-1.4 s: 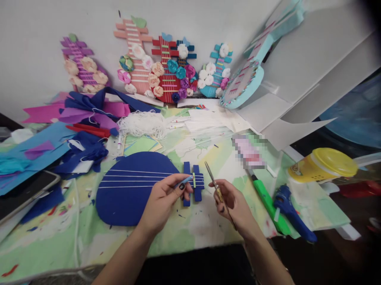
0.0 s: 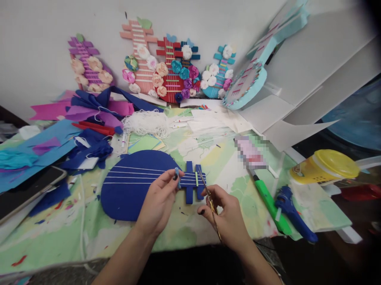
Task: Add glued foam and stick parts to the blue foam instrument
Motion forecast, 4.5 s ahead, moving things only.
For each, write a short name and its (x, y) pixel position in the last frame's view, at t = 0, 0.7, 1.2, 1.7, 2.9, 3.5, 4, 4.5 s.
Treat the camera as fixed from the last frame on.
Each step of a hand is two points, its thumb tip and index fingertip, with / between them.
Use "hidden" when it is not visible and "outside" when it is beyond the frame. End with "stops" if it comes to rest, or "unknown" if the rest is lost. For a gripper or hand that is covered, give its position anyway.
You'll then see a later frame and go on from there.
small light blue stick: (178, 177) (188, 185) (192, 188) (194, 190) (193, 196) (194, 195) (196, 197) (193, 199)
gold-handled scissors: (210, 204) (204, 208) (205, 209) (204, 210) (203, 210) (208, 207) stops
left hand: (179, 176)/(180, 173) (185, 187)/(182, 184) (193, 191)/(194, 192) (193, 191)/(194, 194) (195, 195)/(195, 199) (196, 196)/(195, 192) (196, 200)/(194, 195) (198, 201)/(192, 199)
right hand: (194, 205)/(202, 199) (189, 215)/(196, 205) (191, 216)/(200, 210) (187, 216)/(199, 212) (190, 209)/(197, 214) (195, 214)/(201, 202) (196, 213)/(205, 199) (195, 212)/(205, 202)

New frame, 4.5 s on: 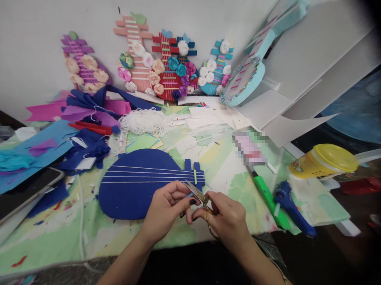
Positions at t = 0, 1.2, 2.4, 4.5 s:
small light blue stick: (190, 196) (190, 190) (190, 176) (185, 182)
gold-handled scissors: (204, 204) (233, 181) stops
left hand: (196, 198)/(190, 197) (193, 192)/(198, 181) (190, 183)/(192, 170) (184, 193)/(190, 167)
right hand: (194, 209)/(204, 200) (197, 192)/(196, 188) (211, 185)/(206, 181) unknown

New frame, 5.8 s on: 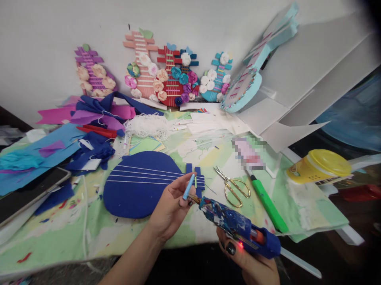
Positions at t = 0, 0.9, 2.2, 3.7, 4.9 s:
small light blue stick: (189, 186) (191, 192) stops
blue hot glue gun: (236, 224) (242, 214) (231, 219) (239, 213) (231, 225)
left hand: (190, 200)/(194, 174) (190, 206)/(199, 179) stops
right hand: (228, 244)/(229, 221) (232, 229)/(229, 218) (226, 241)/(223, 240) (228, 233)/(226, 225) (224, 250)/(224, 225)

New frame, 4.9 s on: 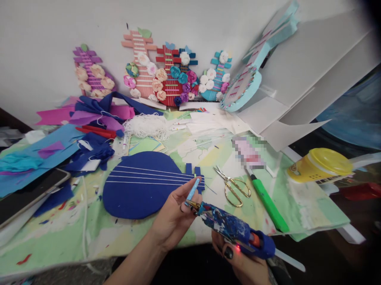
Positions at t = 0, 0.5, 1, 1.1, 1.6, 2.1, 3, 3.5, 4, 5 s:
small light blue stick: (193, 192) (190, 191) (190, 191) (190, 191) (191, 192) (191, 193) (193, 198) (194, 199) stops
blue hot glue gun: (231, 226) (233, 227) (235, 226) (234, 232) (238, 225) (241, 218) (244, 220) stops
left hand: (189, 205)/(201, 179) (188, 203)/(200, 178) (189, 202)/(200, 179) (187, 202)/(200, 179) (187, 203)/(198, 182) (191, 204)/(204, 182) (191, 212)/(203, 185) (191, 215)/(205, 185) (193, 215)/(205, 186) (192, 218)/(206, 188)
right hand: (224, 251)/(224, 225) (225, 250)/(224, 222) (224, 249)/(224, 223) (223, 254)/(223, 222) (226, 246)/(227, 228) (227, 236)/(224, 229) (230, 238)/(229, 232) (230, 237)/(228, 229) (231, 237)/(228, 228) (232, 239)/(228, 224)

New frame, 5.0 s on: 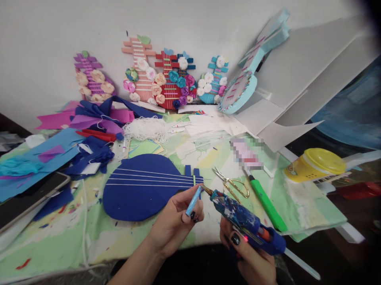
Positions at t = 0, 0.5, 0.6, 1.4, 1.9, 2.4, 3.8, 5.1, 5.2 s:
dark blue foam instrument: (146, 184) (146, 184) (146, 184) (146, 184) (146, 184) (146, 184) (154, 148) stops
small light blue stick: (193, 201) (192, 202) (192, 201) (186, 179) (184, 180) (182, 186) (182, 125) stops
blue hot glue gun: (243, 219) (241, 223) (240, 226) (280, 196) (276, 194) stops
left hand: (191, 216)/(204, 188) (192, 216)/(203, 187) (190, 215)/(202, 186) (184, 185)/(189, 168) (182, 186)/(185, 170) (181, 193)/(183, 175) (185, 131)/(178, 119) stops
right hand: (230, 238)/(227, 223) (230, 240)/(230, 225) (230, 244)/(229, 227) (277, 208)/(279, 200) (250, 197)/(245, 190) (202, 178)/(201, 176) (195, 111)/(189, 113) stops

